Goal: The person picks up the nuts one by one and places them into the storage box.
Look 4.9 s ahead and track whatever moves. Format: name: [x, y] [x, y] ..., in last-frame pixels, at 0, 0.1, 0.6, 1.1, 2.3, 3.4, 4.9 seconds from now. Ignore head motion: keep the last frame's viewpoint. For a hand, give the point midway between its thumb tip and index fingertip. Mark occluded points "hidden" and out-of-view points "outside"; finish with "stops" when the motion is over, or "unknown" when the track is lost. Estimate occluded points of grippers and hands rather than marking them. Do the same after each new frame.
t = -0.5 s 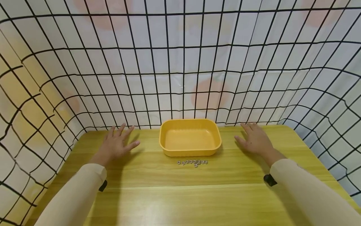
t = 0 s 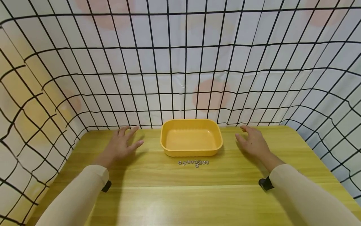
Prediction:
left hand: [144, 133] [144, 133] [148, 131] [154, 129] [162, 130] [164, 132] [167, 134]
right hand: [240, 129] [239, 130] [235, 131] [229, 136] [219, 149] [209, 164] [205, 167]

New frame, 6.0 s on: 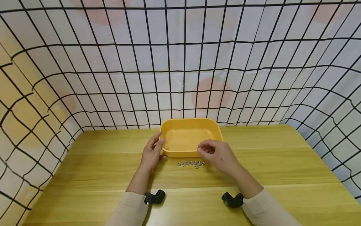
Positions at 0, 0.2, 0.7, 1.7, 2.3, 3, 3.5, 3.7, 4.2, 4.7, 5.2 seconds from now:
small silver hex nut: [199, 148] [199, 143] [197, 139] [191, 132] [192, 133] [191, 141] stops
right hand: [200, 151] [200, 145] [198, 141] [193, 133] [193, 134] [194, 132] [197, 126] [198, 129] [199, 141] [204, 152] [208, 162]

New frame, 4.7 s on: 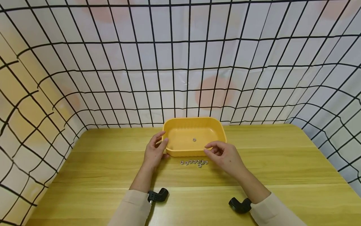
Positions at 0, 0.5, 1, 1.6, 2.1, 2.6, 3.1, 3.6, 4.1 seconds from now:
small silver hex nut: [206, 163] [206, 163] [206, 163] [206, 164] [206, 163] [203, 158] [203, 149] [200, 140] [199, 136]
right hand: [207, 151] [211, 161] [209, 164] [208, 165] [208, 165] [206, 160] [205, 152] [202, 142] [200, 137]

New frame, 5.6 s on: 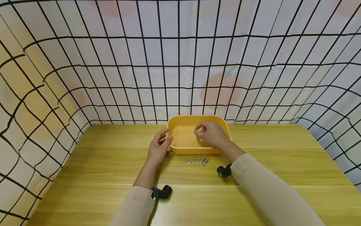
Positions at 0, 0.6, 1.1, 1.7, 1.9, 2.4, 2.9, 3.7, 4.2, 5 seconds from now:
right hand: [197, 132] [198, 130] [197, 133] [197, 143] [198, 148] [203, 158] [211, 162] [207, 163] [207, 164] [207, 159]

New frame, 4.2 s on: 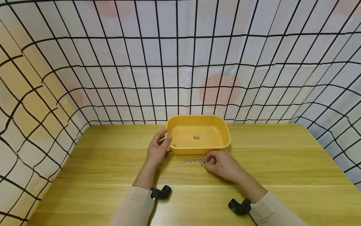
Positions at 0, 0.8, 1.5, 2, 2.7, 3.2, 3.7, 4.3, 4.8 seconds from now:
small silver hex nut: [206, 162] [205, 156] [203, 145] [204, 137] [202, 131] hidden hidden hidden [205, 134]
right hand: [207, 164] [207, 159] [205, 147] [205, 138] [204, 133] [204, 131] [203, 131] [198, 143] [199, 153]

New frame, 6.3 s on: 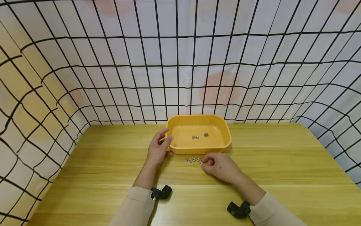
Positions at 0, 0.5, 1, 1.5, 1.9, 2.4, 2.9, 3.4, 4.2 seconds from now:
small silver hex nut: [201, 163] [200, 165] [199, 165] [200, 160] [203, 153] [204, 141] [203, 134] [203, 132] [201, 137]
right hand: [204, 165] [202, 167] [200, 167] [203, 162] [206, 155] [207, 143] [205, 135] [205, 133] [203, 137]

